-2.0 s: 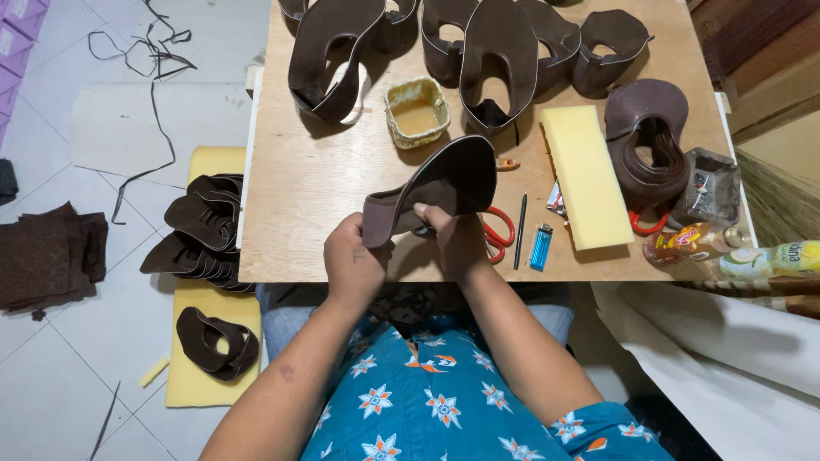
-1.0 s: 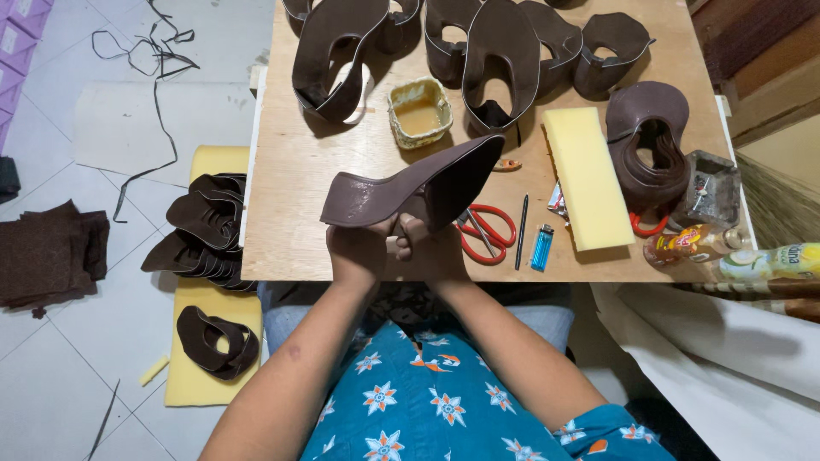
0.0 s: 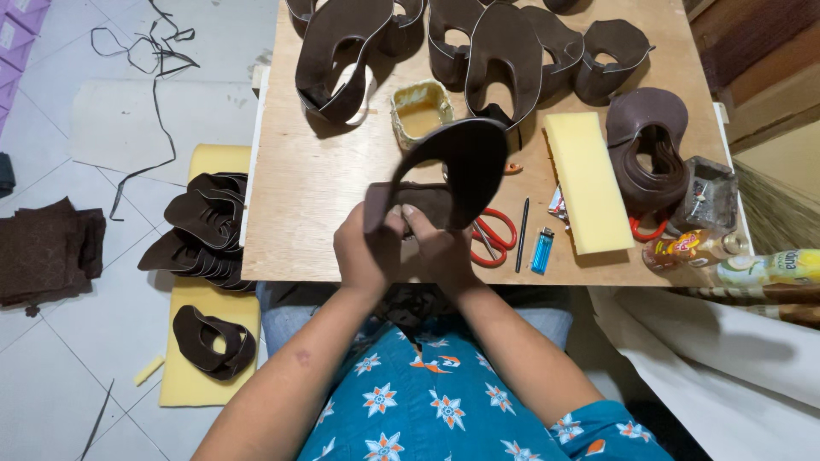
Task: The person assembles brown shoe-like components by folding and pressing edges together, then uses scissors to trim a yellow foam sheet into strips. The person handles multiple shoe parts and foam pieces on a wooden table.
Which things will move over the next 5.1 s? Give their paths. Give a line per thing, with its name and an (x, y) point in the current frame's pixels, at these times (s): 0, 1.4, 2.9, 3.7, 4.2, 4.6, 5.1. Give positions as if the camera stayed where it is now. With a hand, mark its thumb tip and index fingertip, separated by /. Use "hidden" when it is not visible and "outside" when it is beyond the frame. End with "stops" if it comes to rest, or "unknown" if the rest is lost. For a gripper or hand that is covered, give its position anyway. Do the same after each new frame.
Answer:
brown leather shoe upper: (438, 179) (442, 153) (379, 266) (381, 280) stops
left hand: (395, 212)/(389, 211) (396, 186)/(396, 184) (367, 206)/(370, 199) (393, 225)/(383, 224) stops
right hand: (409, 210)/(405, 198) (442, 188)/(428, 187) (417, 231)/(410, 204) (409, 237)/(407, 229) (400, 232)/(403, 225) (403, 238)/(402, 209) (402, 234)/(409, 221)

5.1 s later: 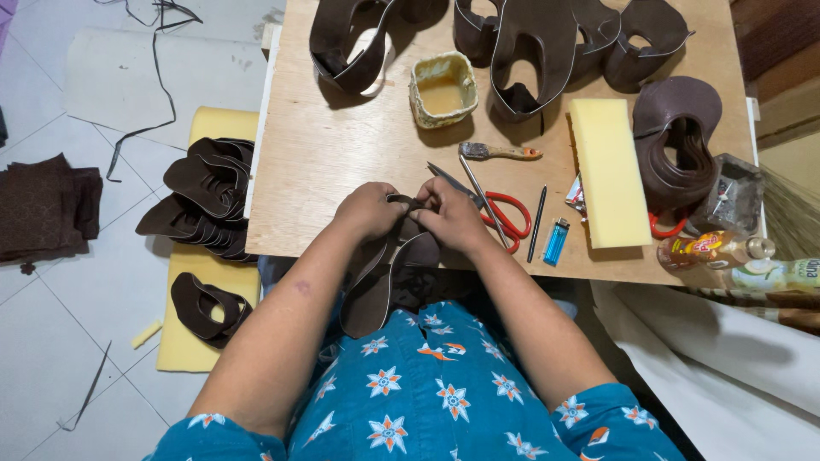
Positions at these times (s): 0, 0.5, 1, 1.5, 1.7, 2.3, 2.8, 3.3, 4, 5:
brown leather shoe upper: (386, 265) (389, 265) (389, 264) (389, 265) (389, 266) (405, 266) (414, 265) (409, 265) (400, 266) (390, 270)
right hand: (415, 214)/(424, 200) (421, 195)/(418, 186) (423, 217)/(423, 202) (425, 225)/(427, 211) (423, 223)/(425, 213) (427, 230)/(426, 224) (431, 228)/(430, 221) (434, 226)/(434, 218) (426, 217)/(428, 192) (422, 208)/(428, 195)

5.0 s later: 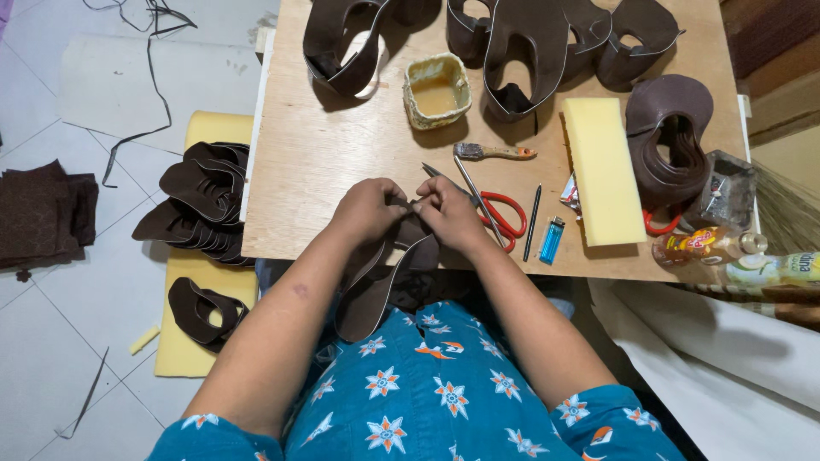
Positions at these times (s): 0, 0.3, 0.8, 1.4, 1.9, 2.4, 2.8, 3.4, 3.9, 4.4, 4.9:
brown leather shoe upper: (386, 268) (385, 270) (383, 268) (418, 180) (437, 202) (475, 239) (481, 213) (419, 151) (459, 111) (379, 138) (204, 169)
left hand: (405, 213)/(401, 202) (404, 216)/(396, 206) (394, 213)/(394, 201) (451, 208)/(434, 222) (414, 196)/(428, 168) (403, 209)/(431, 185) (421, 229)/(444, 250) (361, 187)/(388, 177) (375, 172)/(380, 166) (348, 187)/(397, 189) (236, 227)/(236, 215)
right hand: (416, 206)/(422, 194) (413, 205)/(417, 191) (417, 203)/(418, 192) (452, 172)/(459, 161) (488, 209)/(463, 219) (512, 232)/(482, 195) (498, 254)/(456, 235) (480, 195)/(454, 184) (465, 162)/(450, 158) (411, 245)/(389, 216) (343, 264)/(335, 241)

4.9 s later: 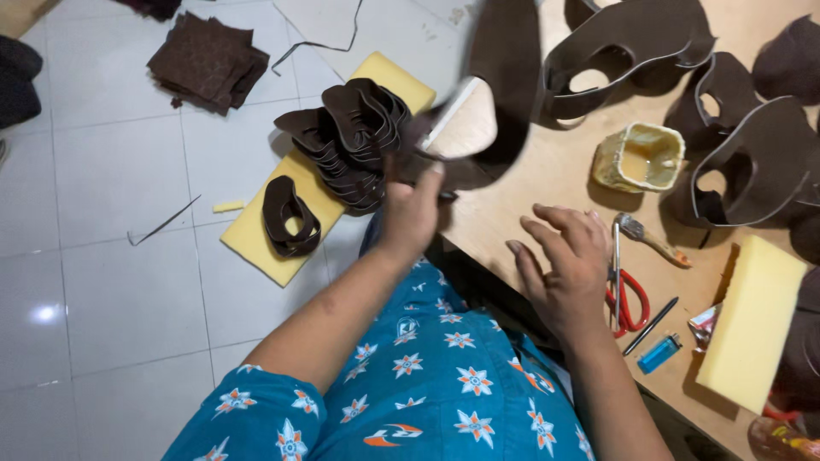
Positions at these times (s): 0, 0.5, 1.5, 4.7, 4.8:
brown leather shoe upper: (477, 109) (252, 182) (277, 211) stops
left hand: (439, 166)/(436, 156) (234, 205)/(249, 217) (550, 165)/(560, 133) (599, 155)/(588, 147) (599, 169)/(596, 147)
right hand: (514, 248)/(526, 226) (510, 258)/(519, 241) (548, 227)/(556, 224) outside/(814, 167) (787, 105)/(754, 115)

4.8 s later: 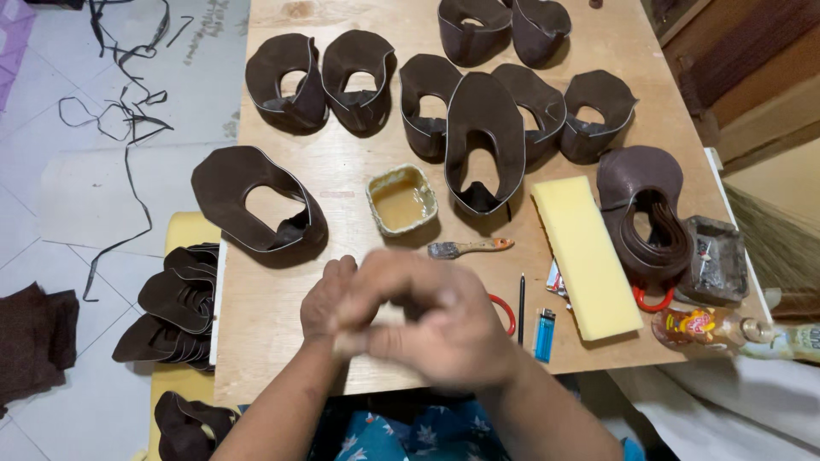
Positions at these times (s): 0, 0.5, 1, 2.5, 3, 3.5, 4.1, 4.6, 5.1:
brown leather shoe upper: (359, 81) (348, 67) (329, 89) (338, 281) (325, 352) (320, 347) (308, 379) (298, 271) (415, 324)
red-handled scissors: (504, 315) (504, 315) (504, 315) (504, 315) (467, 332) (435, 394) (420, 422) (436, 399) (495, 313)
thin metal rod: hidden hidden hidden (487, 332) (499, 354) stops
left hand: (374, 289)/(358, 273) (352, 265)/(340, 264) (356, 289)/(338, 284) (345, 403)/(304, 361) (336, 416)/(319, 366) (304, 425)/(271, 361) (323, 451)/(312, 380) (326, 393)/(299, 369) outside/(370, 408)
right hand: (363, 315)/(361, 316) (350, 123)/(350, 88) (362, 183)/(364, 174) (525, 346)/(523, 340) (498, 392)/(496, 366) outside outside outside/(432, 455) (450, 400)/(470, 378)

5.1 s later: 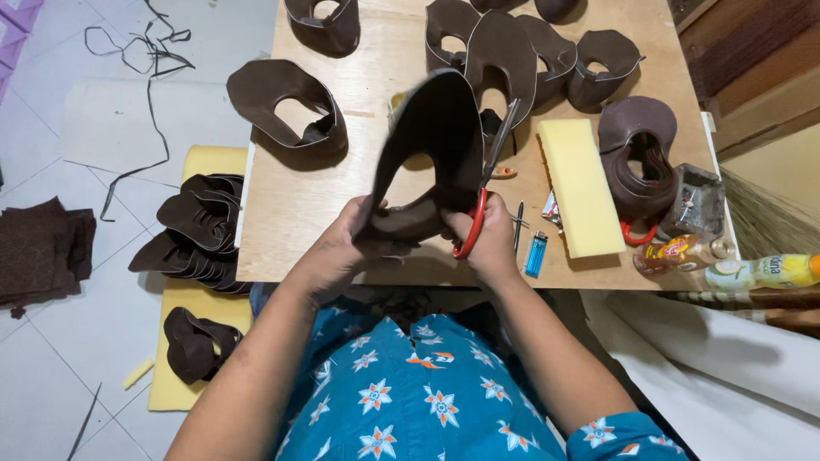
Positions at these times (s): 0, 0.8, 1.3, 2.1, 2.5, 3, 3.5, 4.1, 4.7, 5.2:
brown leather shoe upper: (423, 164) (390, 177) (373, 156) (376, 160) (373, 169) (308, 132) (322, 207) (339, 169) (369, 144) (369, 144)
red-handled scissors: (484, 186) (481, 201) (417, 263) (414, 258) (413, 261) (417, 259) (449, 215) stops
yellow foam sheet: (582, 187) (582, 187) (582, 187) (582, 187) (582, 187) (582, 187) (582, 187) (582, 187) (608, 121) (352, 195)
left hand: (387, 248)/(387, 204) (372, 230)/(355, 177) (363, 211)/(329, 153) (365, 217)/(332, 158) (366, 222)/(332, 162) (343, 212)/(325, 185) (360, 213)/(377, 217) (362, 207)/(376, 223) (401, 240)/(405, 229) (388, 231)/(401, 247)
right hand: (445, 212)/(461, 204) (462, 219)/(457, 214) (412, 285)/(410, 276) (411, 271)/(413, 279) (409, 273)/(412, 282) (417, 278)/(427, 273) (457, 233)/(468, 217) (499, 218)/(515, 200) (598, 213)/(608, 199) (468, 240)/(483, 222)

